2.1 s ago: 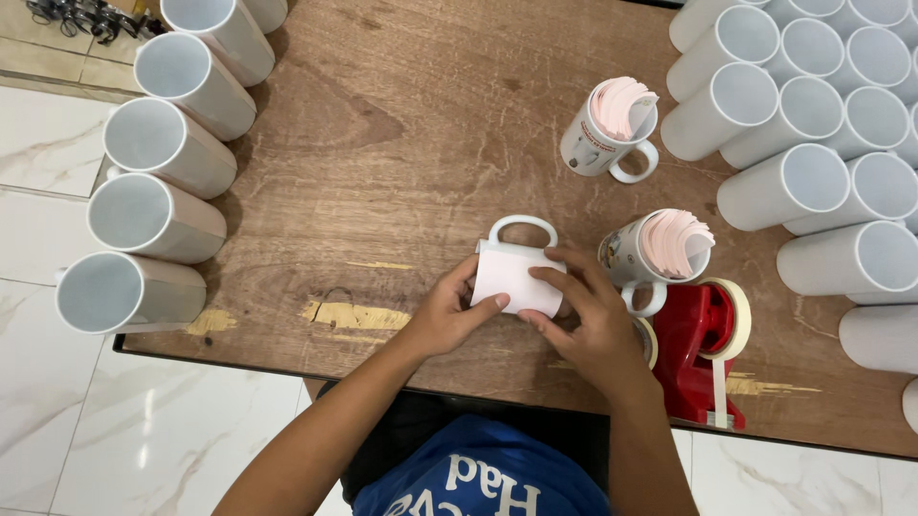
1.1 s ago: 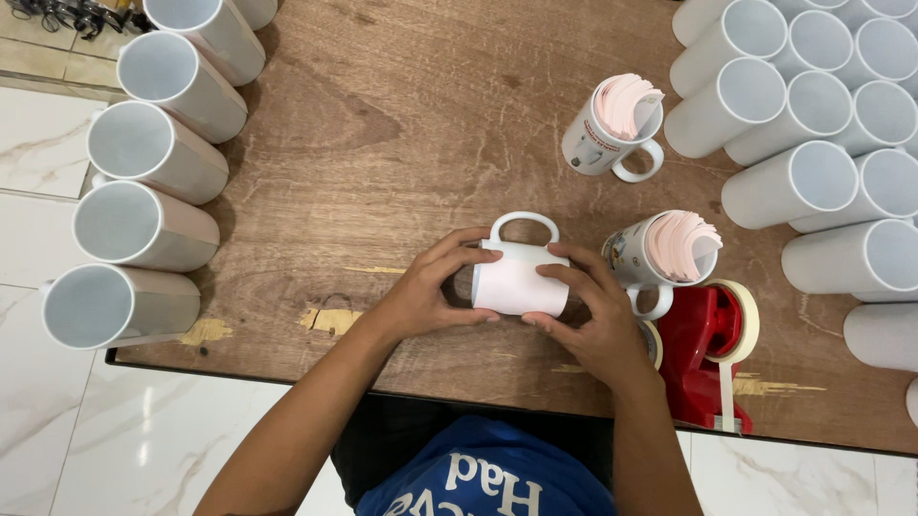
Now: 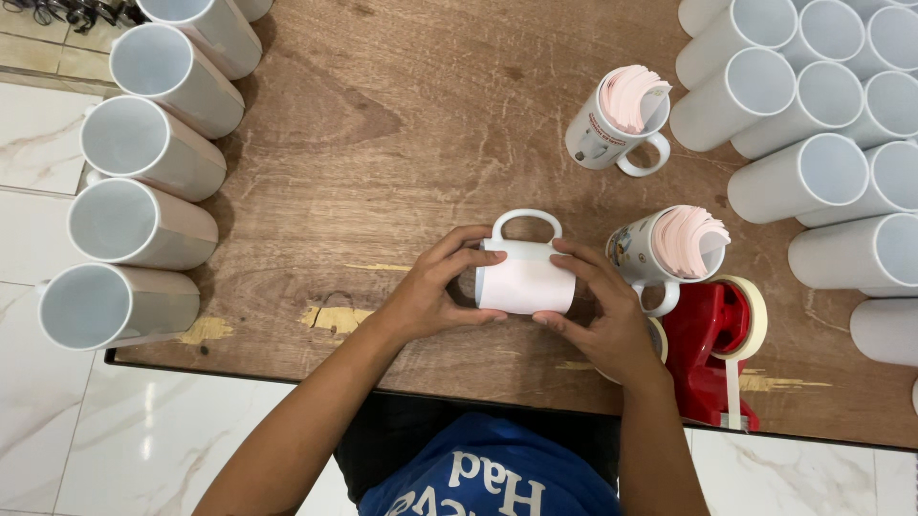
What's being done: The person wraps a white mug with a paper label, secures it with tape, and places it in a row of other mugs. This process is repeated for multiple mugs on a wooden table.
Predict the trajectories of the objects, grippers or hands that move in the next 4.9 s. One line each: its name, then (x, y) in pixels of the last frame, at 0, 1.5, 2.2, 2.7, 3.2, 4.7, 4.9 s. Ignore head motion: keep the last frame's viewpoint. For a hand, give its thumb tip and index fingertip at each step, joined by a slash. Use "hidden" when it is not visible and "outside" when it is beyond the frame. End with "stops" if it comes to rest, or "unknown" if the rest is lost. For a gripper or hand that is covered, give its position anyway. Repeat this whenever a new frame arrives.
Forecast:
small piece of masking tape: hidden hidden (737, 433) (721, 472) (547, 271) (527, 261) (529, 262)
right hand: (533, 317)/(550, 259) (737, 407)/(736, 398) (737, 441)/(789, 450) (725, 488)/(734, 454) (553, 277)/(552, 272) (519, 319)/(551, 230) (592, 367)/(609, 313)

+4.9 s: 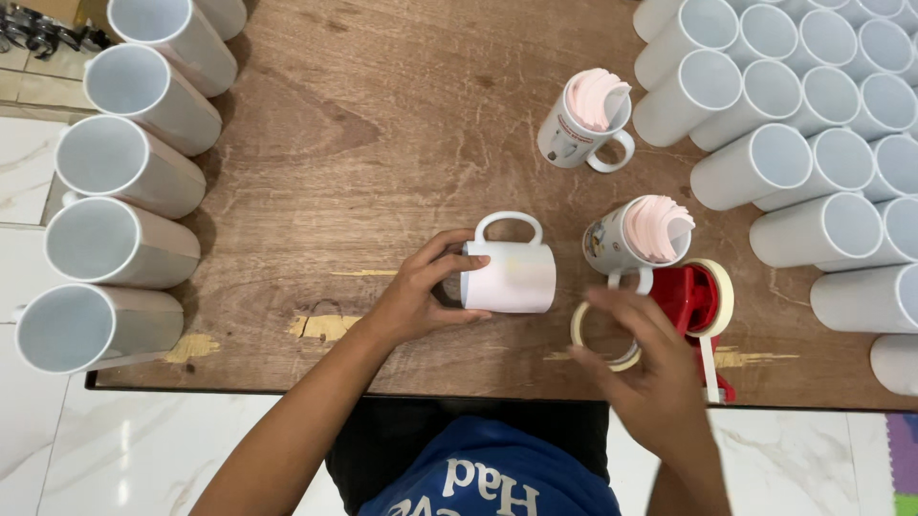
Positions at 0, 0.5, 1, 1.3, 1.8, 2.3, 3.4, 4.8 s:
small piece of masking tape: hidden hidden hidden (714, 404) (718, 424) (520, 347) (507, 299) hidden
left hand: (488, 318)/(488, 262) (489, 312)/(488, 258) (492, 314)/(488, 259) (491, 314)/(487, 259) (488, 318)/(484, 261) (493, 310)/(486, 249) stops
right hand: (576, 348)/(588, 296) (721, 386)/(722, 369) (726, 390)/(724, 380) (715, 419)/(759, 411) (721, 429)/(743, 433) (521, 350)/(520, 341) (504, 314)/(560, 277) (500, 301)/(544, 280)

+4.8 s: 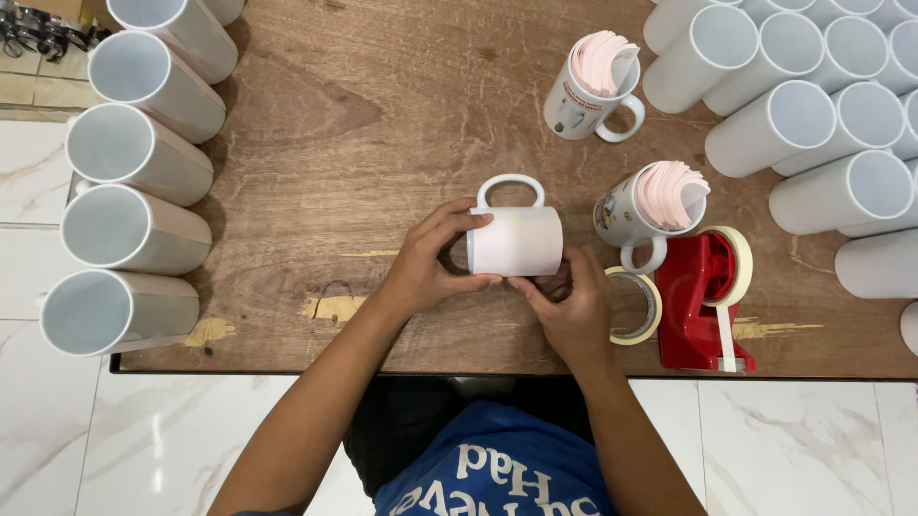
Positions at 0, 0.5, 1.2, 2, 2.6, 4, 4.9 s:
plain white mug: (515, 236) (514, 237) (516, 232) (516, 287) (488, 298) (500, 297) (495, 294)
pale pink paper label: hidden hidden hidden hidden hidden (552, 264) (499, 296)
left hand: (499, 278)/(489, 219) (499, 279)/(491, 216) (491, 274)/(469, 215) (491, 301)/(484, 253) (485, 317)/(445, 243) (478, 287)/(462, 242) (495, 319)/(482, 274)
right hand: (510, 278)/(554, 255) (514, 279)/(552, 257) (519, 272)/(551, 255) (544, 275)/(558, 284) (614, 97)/(623, 67) (552, 223)/(557, 177) (514, 324)/(516, 282)

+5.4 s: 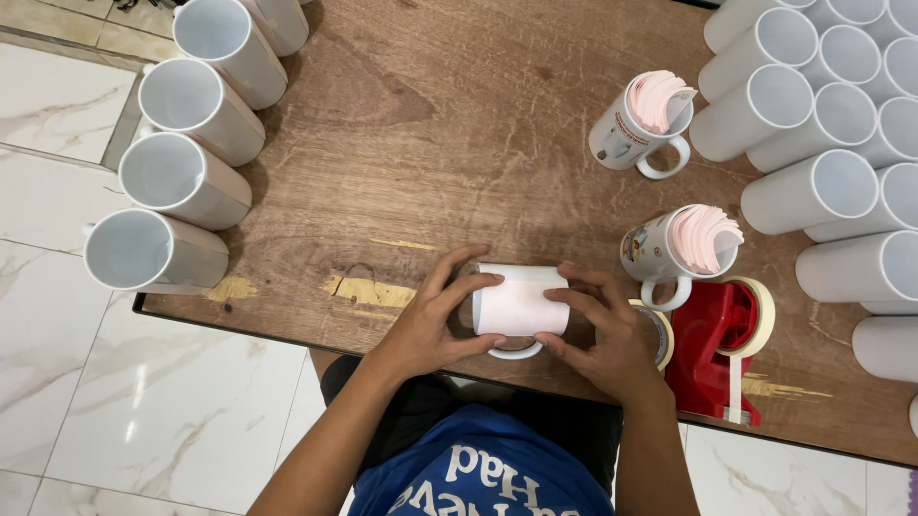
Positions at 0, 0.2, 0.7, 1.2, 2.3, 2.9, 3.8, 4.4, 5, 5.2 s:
small piece of masking tape: hidden hidden hidden hidden hidden (738, 424) (729, 433) (634, 361) (520, 275) (518, 275)
right hand: (537, 334)/(546, 295) (538, 334)/(547, 295) (540, 335)/(547, 294) (540, 335)/(548, 292) (739, 399)/(735, 394) (736, 428)/(775, 435) (736, 443)/(769, 432) (629, 364)/(631, 361) (517, 281)/(517, 269) (517, 286)/(517, 270)

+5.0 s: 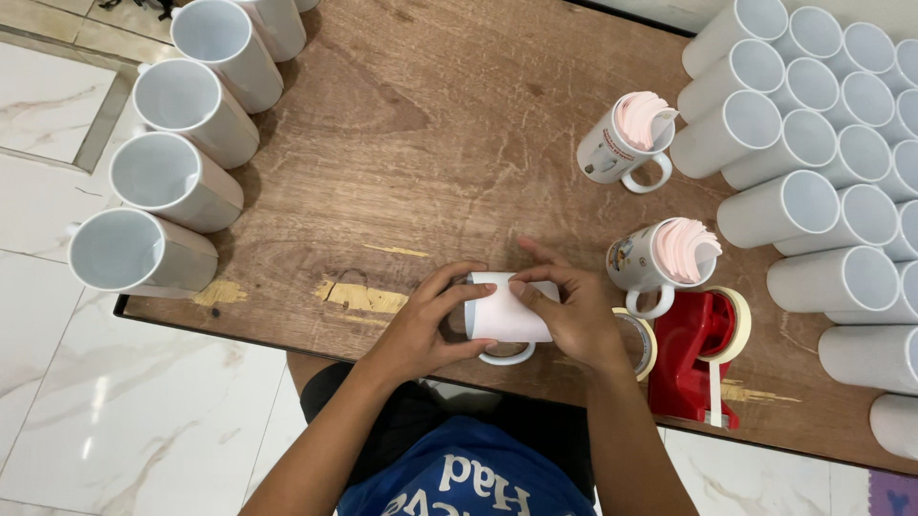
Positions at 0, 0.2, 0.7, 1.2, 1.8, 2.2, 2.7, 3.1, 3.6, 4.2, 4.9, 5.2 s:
small piece of masking tape: hidden hidden hidden hidden hidden hidden (724, 431) (719, 431) (641, 453) (515, 344) (511, 340) hidden
right hand: (510, 287)/(509, 276) (509, 291)/(509, 276) (507, 276)/(517, 264) (506, 268)/(522, 253) (719, 398)/(714, 388) (744, 402)/(727, 415) (727, 442)/(764, 449) (721, 437)/(773, 458) (644, 465)/(643, 453) (514, 352)/(558, 336) (519, 341)/(569, 309) (513, 338)/(578, 299)

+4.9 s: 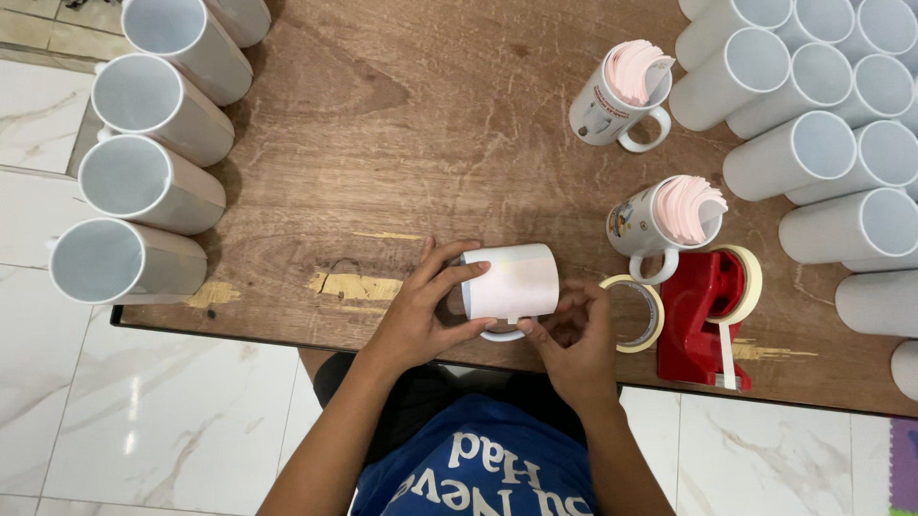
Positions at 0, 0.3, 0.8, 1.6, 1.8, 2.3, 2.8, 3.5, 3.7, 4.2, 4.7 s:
plain white mug: (509, 284) (509, 282) (511, 283) (506, 281) (503, 279) (521, 292) (504, 269) (465, 170) (458, 132) outside outside
pale pink paper label: (514, 287) (512, 285) (513, 286) (529, 287) (521, 294) (505, 300) (490, 306) (449, 207) (441, 170) (373, 7) outside
left hand: (492, 324)/(491, 266) (492, 324)/(491, 265) (490, 325)/(489, 267) (486, 324)/(523, 274) (473, 313)/(543, 266) (515, 323)/(579, 267) (481, 299)/(496, 183) (438, 195)/(401, 147) (429, 151)/(385, 115) (360, 58)/(364, 104) (383, 70)/(383, 115)
right hand: (520, 319)/(571, 282) (514, 317)/(579, 271) (511, 320)/(576, 272) (513, 329)/(568, 263) (528, 332)/(539, 275) (562, 309)/(526, 290) (524, 301)/(522, 303) (471, 207)/(460, 200) (458, 167)/(449, 157) (390, 5)/outside outside

